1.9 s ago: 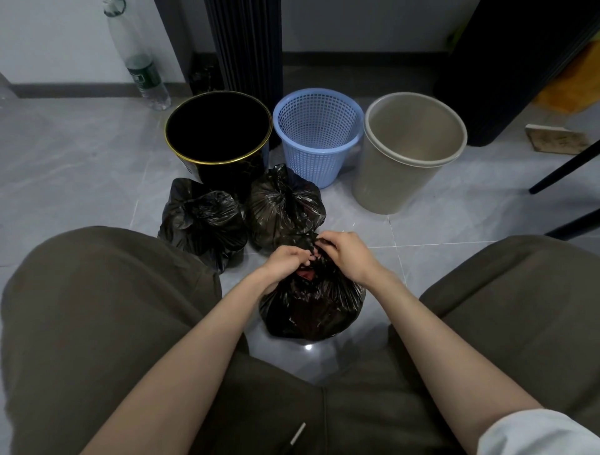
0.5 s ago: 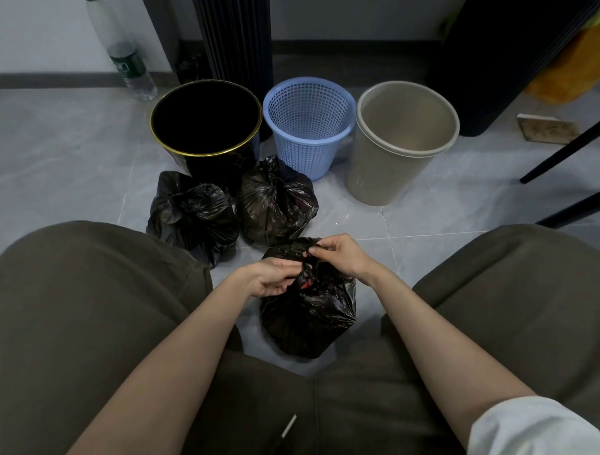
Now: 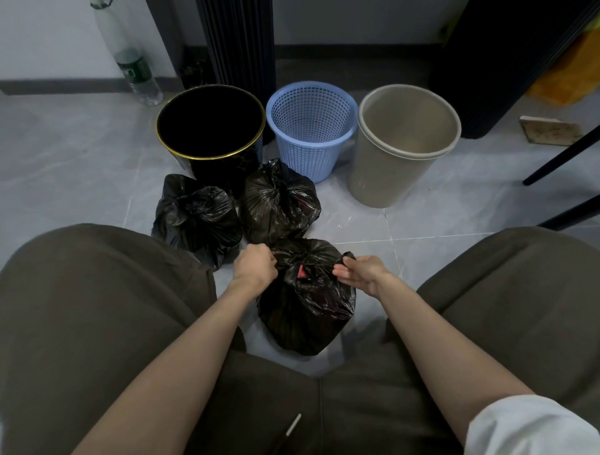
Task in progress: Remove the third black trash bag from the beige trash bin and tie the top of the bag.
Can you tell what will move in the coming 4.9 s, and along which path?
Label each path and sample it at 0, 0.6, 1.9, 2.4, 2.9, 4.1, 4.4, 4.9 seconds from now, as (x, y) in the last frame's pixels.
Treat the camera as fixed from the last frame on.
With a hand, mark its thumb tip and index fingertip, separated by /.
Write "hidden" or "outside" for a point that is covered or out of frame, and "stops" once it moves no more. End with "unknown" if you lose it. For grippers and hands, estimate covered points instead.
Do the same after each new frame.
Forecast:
black trash bag: (307, 298) (305, 303) (313, 304) (319, 303) (316, 304) (314, 298) (314, 295) (317, 292)
left hand: (270, 261)/(269, 268) (289, 242)/(295, 253) (287, 270)/(278, 287) (314, 251)/(312, 270) (322, 268)/(325, 268) (294, 250)/(302, 247) (288, 256)/(295, 252) (290, 253)/(299, 252)
right hand: (343, 259)/(341, 264) (327, 250)/(324, 258) (348, 254)/(344, 261) (344, 233)/(342, 243) (336, 230)/(331, 240) (320, 260)/(315, 262) (325, 251)/(320, 250) (322, 249)/(322, 255)

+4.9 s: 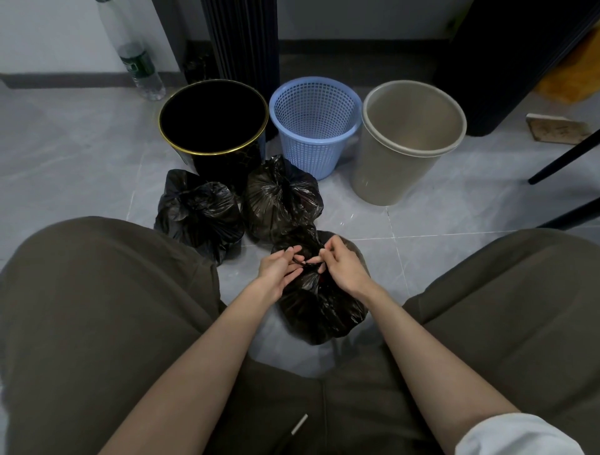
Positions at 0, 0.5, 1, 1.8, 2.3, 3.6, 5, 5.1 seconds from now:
left hand: (292, 250)/(301, 248) (289, 243)/(299, 242) (298, 232)/(309, 231) (309, 230)/(319, 235) (320, 241)/(323, 242) (302, 271)/(303, 255) (311, 258)/(319, 255) (311, 259)/(316, 257)
right hand: (324, 246)/(324, 252) (321, 249)/(321, 253) (323, 252)/(318, 256) (316, 263)/(309, 269) (316, 259)/(316, 278) (334, 263)/(325, 264) (321, 259)/(318, 259) (319, 259)/(316, 258)

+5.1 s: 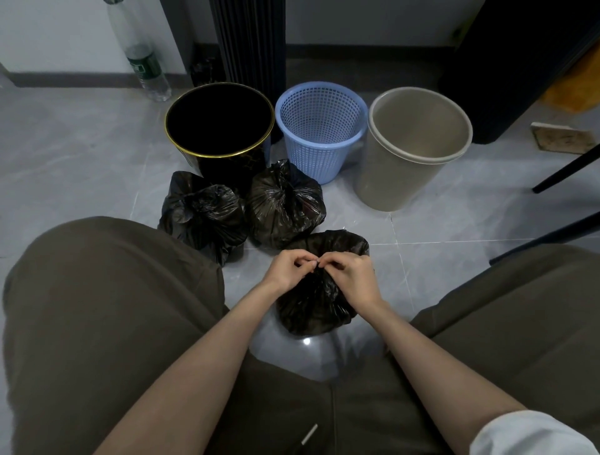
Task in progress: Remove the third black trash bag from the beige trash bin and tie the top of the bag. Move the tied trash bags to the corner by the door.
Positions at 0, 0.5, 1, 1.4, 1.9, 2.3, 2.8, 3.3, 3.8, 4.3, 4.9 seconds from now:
black trash bag: (321, 284) (318, 284) (319, 284) (317, 284) (318, 283) (317, 283) (319, 287) (349, 260) (375, 229) (379, 222) (379, 222)
left hand: (315, 264)/(319, 262) (310, 263)/(312, 262) (307, 266)/(310, 266) (300, 271)/(304, 277) (299, 269)/(303, 274) (295, 265)/(300, 268) (283, 265)/(285, 258) (307, 236)/(315, 229) (300, 215)/(309, 206) (293, 167)/(299, 154) (179, 144)/(188, 137)
right hand: (323, 265)/(320, 264) (315, 267)/(318, 257) (314, 282)/(309, 270) (333, 262)/(337, 268) (340, 262)/(343, 268) (341, 265)/(340, 259) (316, 275)/(309, 262) (365, 240)/(363, 235) (392, 217)/(384, 222) (328, 185)/(323, 181) (288, 157)/(283, 157)

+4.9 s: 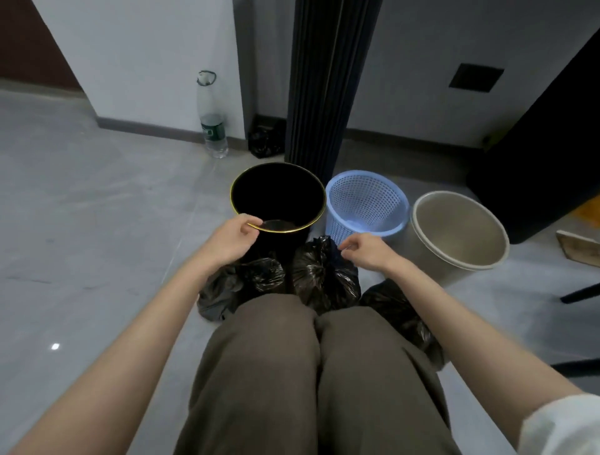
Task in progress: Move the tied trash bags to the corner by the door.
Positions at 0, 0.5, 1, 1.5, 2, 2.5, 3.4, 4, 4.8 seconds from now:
small black trash bag: (242, 286) (253, 274) (249, 274) (225, 280) (25, 150) outside outside outside (69, 105)
black trash bag: (325, 275) (320, 277) (315, 276) (317, 272) (271, 97) outside outside outside (121, 114)
left hand: (255, 231)/(262, 223) (258, 269)/(258, 258) (248, 262)/(247, 259) (214, 262)/(213, 265) outside unknown
right hand: (344, 252)/(338, 249) (324, 277)/(326, 265) (316, 269)/(316, 266) (314, 255)/(313, 253) (249, 37)/(253, 50) outside outside outside (106, 85)/(110, 90)

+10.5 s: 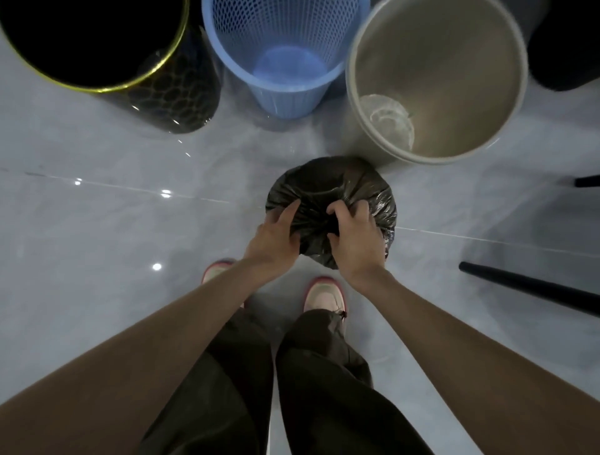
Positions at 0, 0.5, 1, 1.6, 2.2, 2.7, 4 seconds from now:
black trash bag: (331, 210) (314, 220) (156, 107) hidden hidden hidden outside
left hand: (298, 230)/(297, 194) (302, 245)/(301, 185) unknown
right hand: (332, 234)/(332, 208) (348, 220)/(336, 209) unknown

